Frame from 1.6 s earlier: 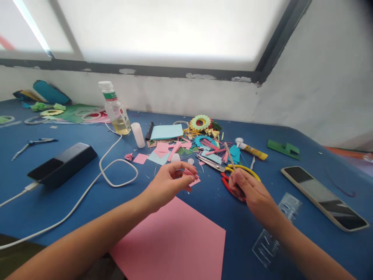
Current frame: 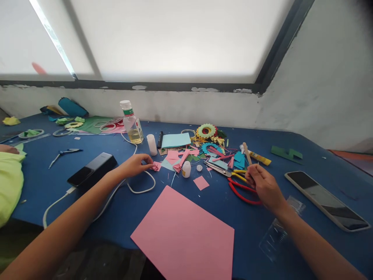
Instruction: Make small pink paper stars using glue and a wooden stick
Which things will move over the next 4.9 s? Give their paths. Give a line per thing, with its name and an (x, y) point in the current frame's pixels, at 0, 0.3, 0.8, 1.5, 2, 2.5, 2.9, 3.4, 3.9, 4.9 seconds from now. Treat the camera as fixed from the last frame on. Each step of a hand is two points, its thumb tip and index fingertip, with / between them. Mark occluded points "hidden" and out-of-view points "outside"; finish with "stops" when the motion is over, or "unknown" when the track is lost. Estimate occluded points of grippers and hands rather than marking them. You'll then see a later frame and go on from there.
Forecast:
wooden craft stick: (248, 156) (242, 161) (241, 163) (239, 164) (245, 171) (247, 174) (248, 172) (242, 175) (233, 178) (227, 192)
small pink paper star: (154, 166) (166, 174) (188, 180) (232, 182) (229, 194) (230, 199) (223, 189) (226, 196) (220, 196) (210, 194)
left hand: (154, 165)/(154, 163) (165, 168)/(165, 170) (184, 182)/(183, 175) (224, 181)/(226, 180) (227, 196)/(222, 197) (228, 198)/(223, 204) (221, 189)/(218, 195) (222, 197)/(221, 199) (216, 200)/(216, 200) (208, 196)/(211, 199)
right hand: (248, 165)/(249, 177) (244, 170)/(245, 181) (246, 173)/(245, 184) (244, 175)/(244, 188) (230, 193)/(241, 196) (230, 199)/(241, 204) (240, 185)/(242, 199) (224, 195)/(235, 201) (223, 191)/(227, 199) (239, 196)/(236, 196)

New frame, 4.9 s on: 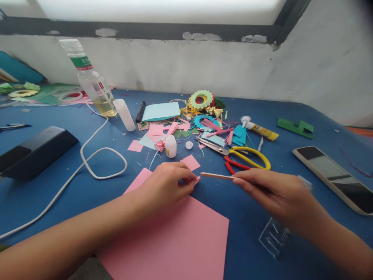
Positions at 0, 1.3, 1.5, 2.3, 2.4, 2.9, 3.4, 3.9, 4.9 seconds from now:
wooden craft stick: (220, 177) (215, 182) (215, 182) (214, 179) (215, 179) (214, 179) (215, 179) (224, 165) (225, 158)
left hand: (195, 181)/(198, 184) (194, 181)/(201, 184) (193, 181)/(200, 184) (193, 179)/(200, 183) (194, 179)/(200, 184) (195, 181)/(200, 184) (194, 182)/(198, 186) (195, 181)/(198, 188) (197, 181)/(200, 172)
right hand: (238, 182)/(233, 181) (231, 187)/(219, 178) (229, 188)/(217, 178) (226, 184)/(215, 175) (226, 183)/(215, 176) (226, 182)/(217, 175) (228, 184)/(218, 177) (236, 171)/(229, 165) (237, 163)/(233, 168)

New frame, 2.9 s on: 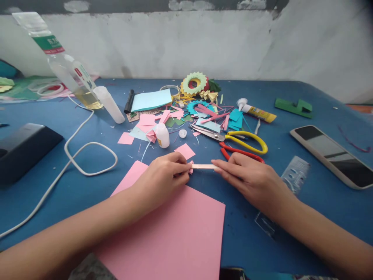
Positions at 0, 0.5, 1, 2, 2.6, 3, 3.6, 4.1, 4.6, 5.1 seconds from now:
wooden craft stick: (209, 166) (210, 166) (218, 152) (219, 144) (219, 146) (219, 145) (217, 148) (228, 138) (224, 141) (224, 141)
small pink paper star: (191, 169) (190, 169) (190, 168) (191, 168) (188, 169) (188, 176) (188, 176) (189, 171) stops
left hand: (189, 170)/(194, 173) (188, 171)/(193, 175) (189, 170)/(192, 177) (191, 170)/(193, 160) (193, 160)/(190, 169) (190, 145)/(188, 155) (191, 157)/(185, 158) (190, 174)/(196, 168) (192, 181)/(198, 173) (191, 178)/(196, 175)
right hand: (220, 169)/(211, 162) (222, 171)/(212, 164) (231, 157)/(223, 151) (231, 148)/(227, 154) (230, 149)/(227, 153) (230, 150)/(227, 154) (227, 152)/(225, 156) (234, 144)/(235, 161) (231, 144)/(232, 161) (230, 145)/(232, 162)

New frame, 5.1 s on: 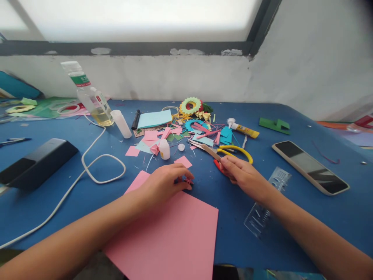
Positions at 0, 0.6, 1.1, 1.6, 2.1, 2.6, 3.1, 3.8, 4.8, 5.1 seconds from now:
wooden craft stick: (214, 154) (209, 155) (196, 149) (184, 149) (192, 150) stops
small pink paper star: (188, 181) (187, 181) (185, 183) (185, 183) (186, 178) (185, 173) (182, 171) (180, 169) (181, 172) (181, 173)
smartphone in beige case: (310, 167) (310, 167) (310, 167) (310, 167) (296, 157) (302, 149) (293, 151) (295, 150) (294, 149) (287, 157)
left hand: (189, 185)/(193, 182) (194, 186)/(197, 181) (189, 186)/(195, 180) (189, 191)/(195, 183) (190, 183)/(194, 178) (190, 179)/(193, 172) (188, 173)/(189, 166) (186, 173)/(187, 167) (186, 174)/(187, 168) (184, 176)/(188, 170)
right hand: (219, 157)/(222, 171) (216, 161)/(218, 170) (204, 155)/(205, 157) (192, 153)/(193, 145) (296, 158)/(303, 151) (283, 158)/(336, 128) (275, 161)/(320, 132) (277, 160)/(327, 133) (278, 159)/(319, 135) (281, 159)/(306, 146)

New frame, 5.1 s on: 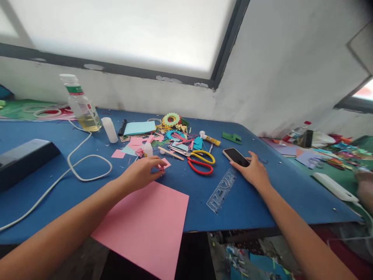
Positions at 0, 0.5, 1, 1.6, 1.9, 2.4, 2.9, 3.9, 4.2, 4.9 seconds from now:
smartphone in beige case: (237, 159) (240, 164) (220, 158) stops
left hand: (164, 170)/(167, 166) (174, 176)/(171, 178) (173, 165)/(176, 170) (168, 172)/(179, 167) (168, 173)/(181, 168) (169, 171)/(182, 171) (169, 172)/(182, 171) (170, 169)/(183, 167) (169, 168)/(183, 167) (169, 172)/(183, 168)
right hand: (233, 160)/(247, 151) (246, 155)/(246, 153) (219, 154)/(216, 153) (179, 167)/(173, 172) (181, 175)/(175, 176) (179, 170)/(179, 173) unknown

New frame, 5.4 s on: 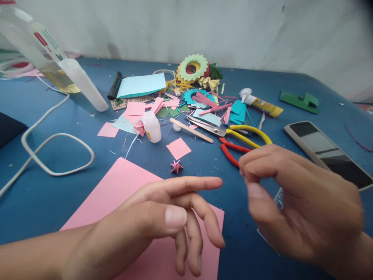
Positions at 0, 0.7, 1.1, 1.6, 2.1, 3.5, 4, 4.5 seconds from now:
right hand: (253, 180)/(247, 192) (231, 173)/(225, 174) (216, 185)/(217, 192) (198, 198)/(202, 209) (205, 201)/(204, 214) (201, 203)/(193, 202) (217, 186)/(212, 193) (211, 193)/(205, 204)

